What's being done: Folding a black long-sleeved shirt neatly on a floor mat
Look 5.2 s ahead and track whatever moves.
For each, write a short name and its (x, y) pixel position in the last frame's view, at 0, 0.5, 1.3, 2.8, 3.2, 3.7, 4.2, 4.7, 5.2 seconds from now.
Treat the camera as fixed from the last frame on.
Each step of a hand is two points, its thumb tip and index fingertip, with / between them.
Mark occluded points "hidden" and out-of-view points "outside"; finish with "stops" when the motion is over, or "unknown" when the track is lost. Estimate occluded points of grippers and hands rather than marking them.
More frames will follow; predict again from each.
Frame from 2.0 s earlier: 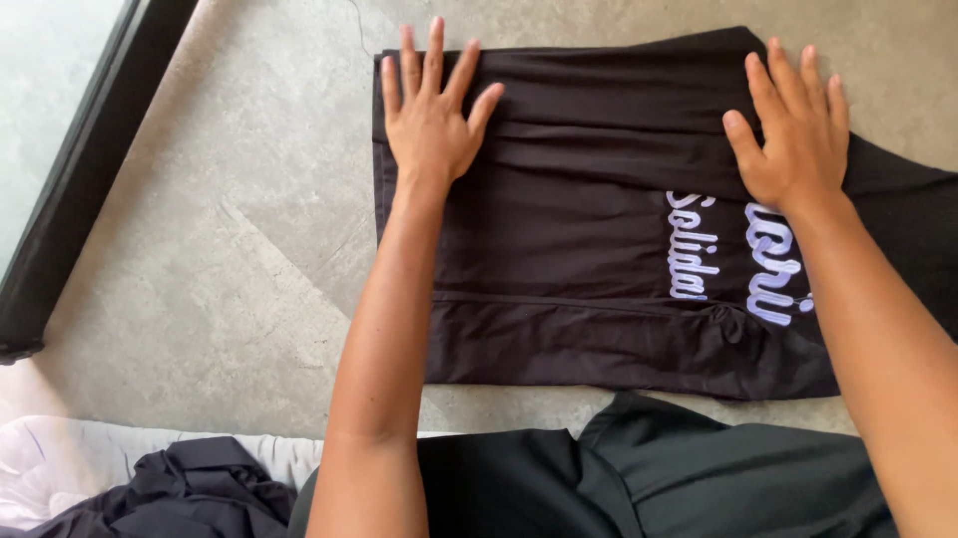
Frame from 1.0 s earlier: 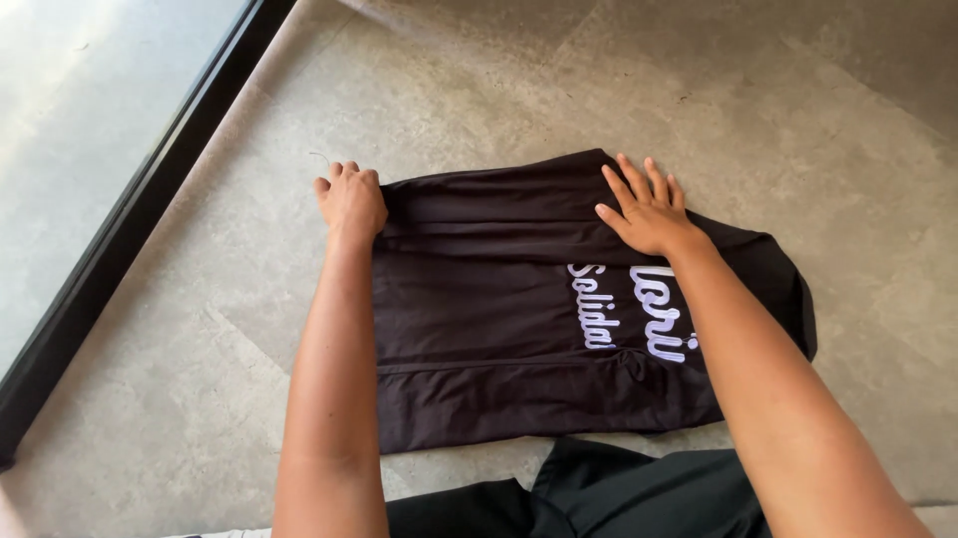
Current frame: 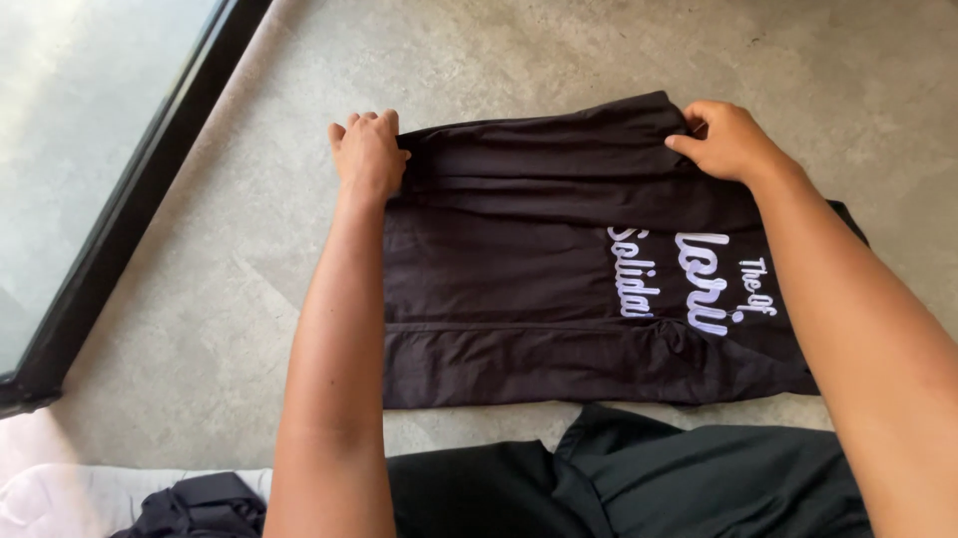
black button-up shirt with white lettering: (614, 262) (617, 311) (623, 313) (620, 312) (621, 317) (626, 317) (630, 327) (622, 322) (627, 320)
left hand: (396, 156)/(391, 139) (382, 254)/(382, 233) (393, 299)/(396, 287) (427, 301)/(423, 291) (433, 315)/(426, 297) (576, 270)/(561, 238) (428, 269)/(408, 230) (412, 270)/(391, 233) (468, 270)/(465, 234)
right hand: (670, 145)/(681, 132) (694, 251)/(697, 230) (689, 277)/(689, 271) (654, 297)/(663, 286) (645, 324)/(654, 316) (623, 284)/(632, 229) (624, 283)/(638, 229) (770, 236)/(802, 210) (600, 290)/(627, 236)

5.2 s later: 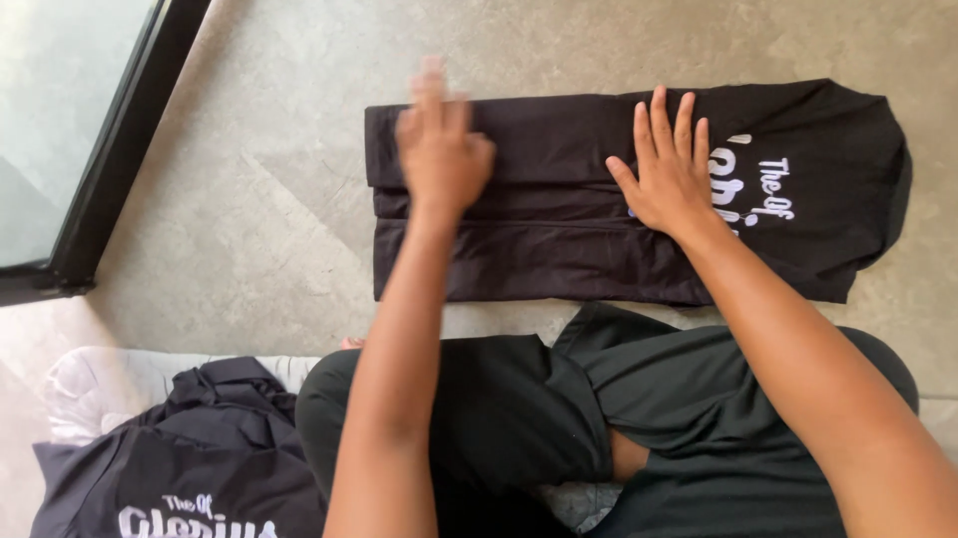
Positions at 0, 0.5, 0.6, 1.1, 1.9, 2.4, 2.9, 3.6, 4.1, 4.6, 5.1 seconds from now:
black button-up shirt with white lettering: (636, 197) (640, 199) (636, 202) (706, 177) (729, 228) (723, 234) (726, 217) (716, 219) (720, 193) (723, 205) (722, 205)
left hand: (473, 145)/(470, 104) (458, 151)/(449, 111) (426, 149)/(416, 111) (479, 164)/(463, 122) (492, 303)/(460, 271) (494, 293)/(465, 285) (481, 263)/(466, 261) (487, 259)/(479, 239) (482, 229)/(475, 231) (524, 238)/(514, 208) (522, 284)/(491, 238)
right hand: (609, 160)/(642, 103) (613, 161)/(646, 107) (613, 163)/(645, 107) (704, 136)/(748, 73) (573, 356)/(558, 298) (580, 337)/(581, 313) (578, 334)/(577, 306) (621, 258)/(611, 225) (673, 220)/(677, 216) (565, 293)/(558, 247) (574, 295)/(563, 248)

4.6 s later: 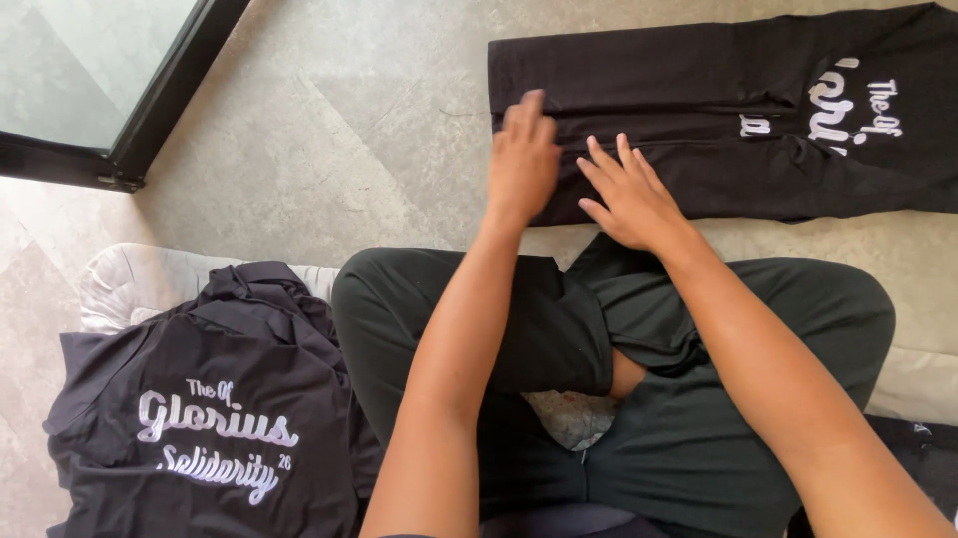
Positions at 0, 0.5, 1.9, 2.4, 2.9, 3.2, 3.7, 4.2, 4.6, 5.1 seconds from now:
black button-up shirt with white lettering: (737, 120) (735, 126) (731, 124) (729, 121) (727, 120) (728, 117) (722, 109) (727, 110) (737, 104) (785, 106)
left hand: (555, 154)/(549, 124) (548, 199)/(523, 159) (519, 123)/(491, 134) (514, 107)/(495, 134) (504, 100)/(495, 126) (501, 97)/(498, 123) (501, 97)/(497, 116) (506, 94)/(501, 114) (518, 84)/(513, 93) (609, 94)/(601, 90)
right hand: (588, 202)/(585, 161) (594, 212)/(587, 171) (592, 208)/(585, 165) (594, 209)/(586, 165) (592, 209)/(586, 165) (589, 208)/(585, 162) (579, 94)/(575, 70) (598, 92)/(588, 74) (603, 85)/(585, 73) (645, 65)/(634, 50)

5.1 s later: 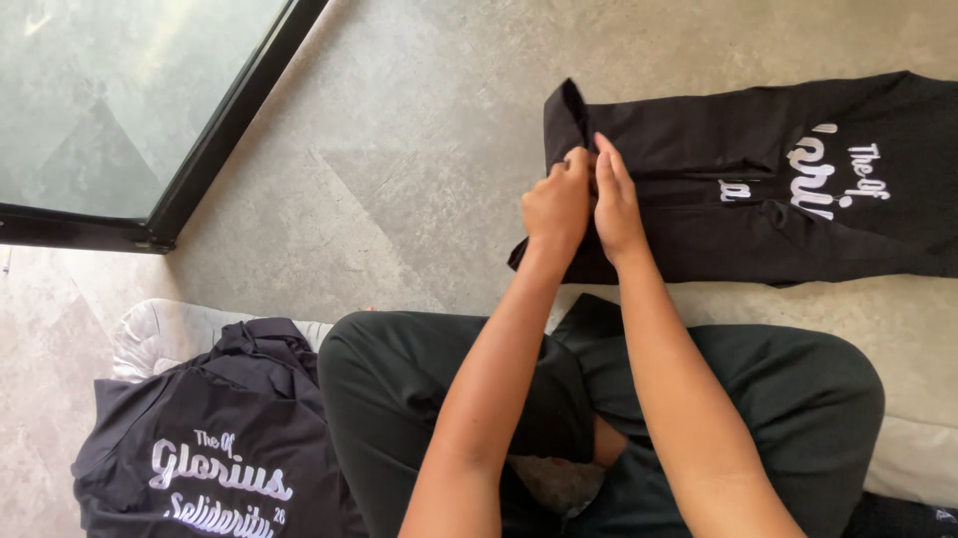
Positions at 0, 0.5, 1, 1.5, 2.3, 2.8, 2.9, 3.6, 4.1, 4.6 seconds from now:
black button-up shirt with white lettering: (748, 184) (755, 178) (752, 180) (721, 176) (732, 178) (756, 203) (760, 209) (753, 221) (762, 212) (757, 203)
left hand: (581, 171)/(573, 167) (598, 243)/(573, 202) (620, 243)/(585, 187) (595, 209)/(567, 171) (600, 211)/(573, 174) (583, 248)/(563, 207) (569, 261)/(546, 223) (571, 282)/(559, 279) (562, 263)/(550, 260) (560, 232)/(549, 234)
right hand: (607, 150)/(602, 131) (627, 149)/(631, 140) (569, 158)/(565, 135) (539, 156)/(533, 121) (623, 164)/(640, 118) (584, 317)/(590, 271) (598, 320)/(608, 273) (597, 334)/(598, 305) (689, 271)/(725, 241) (661, 276)/(709, 247)

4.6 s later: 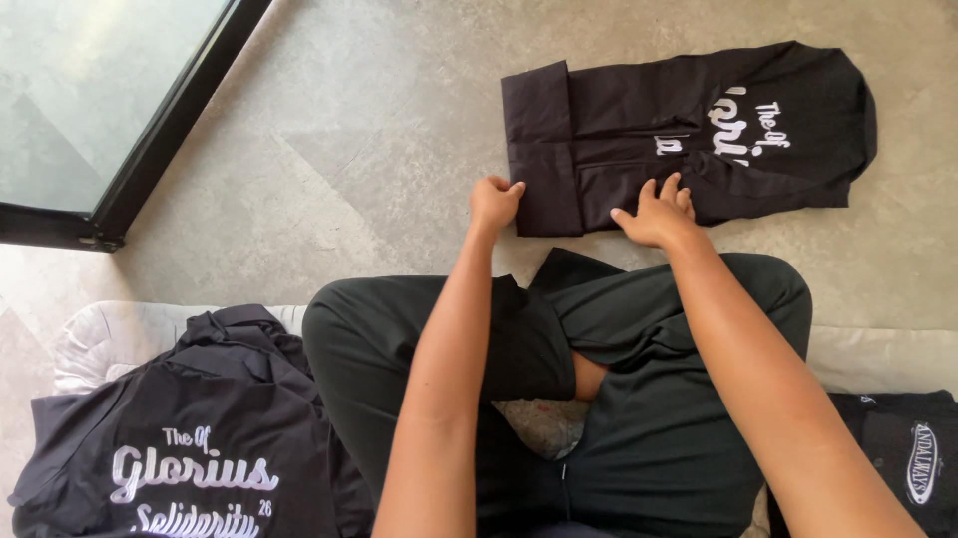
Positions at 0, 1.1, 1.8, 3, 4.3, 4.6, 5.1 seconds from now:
black button-up shirt with white lettering: (689, 140) (585, 144) (563, 154) (553, 148) (606, 147) (628, 144) (636, 139)
left hand: (523, 186)/(512, 192) (426, 147)/(415, 155) (398, 133)/(398, 164) (395, 133)/(385, 149) (619, 117)/(621, 111) (675, 117)/(677, 121) (719, 114)/(704, 120)
right hand: (615, 214)/(653, 187) (619, 178)/(635, 168) (677, 121)/(693, 123) (710, 114)/(715, 138) (721, 114)/(717, 141) (737, 108)/(710, 136) (763, 98)/(733, 132)

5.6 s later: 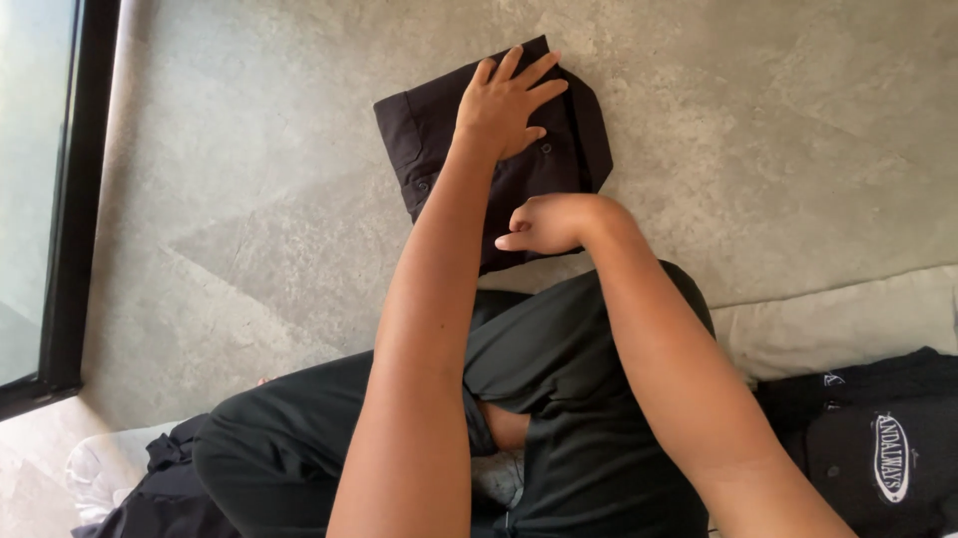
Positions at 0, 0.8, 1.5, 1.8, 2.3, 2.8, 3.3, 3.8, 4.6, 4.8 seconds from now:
black button-up shirt with white lettering: (497, 157) (421, 234) (407, 248) (404, 241) (403, 238) (392, 241) (393, 234) (401, 245) (396, 235) (392, 231)
left hand: (541, 132)/(565, 80) (359, 213)/(331, 179) (320, 218)/(305, 217) (311, 214)/(302, 213) (303, 210)/(295, 211) (318, 228)/(305, 227) (305, 227)/(285, 232) (352, 306)/(338, 299) (347, 303)/(335, 290) (341, 301)/(330, 291)
right hand: (495, 240)/(528, 244) (460, 236)/(477, 201) (459, 197)/(472, 165) (447, 168)/(456, 144) (451, 185)/(460, 145) (447, 220)/(447, 143) (451, 204)/(492, 162) (485, 261)/(505, 207) (499, 243)/(504, 223) (497, 230)/(504, 207)

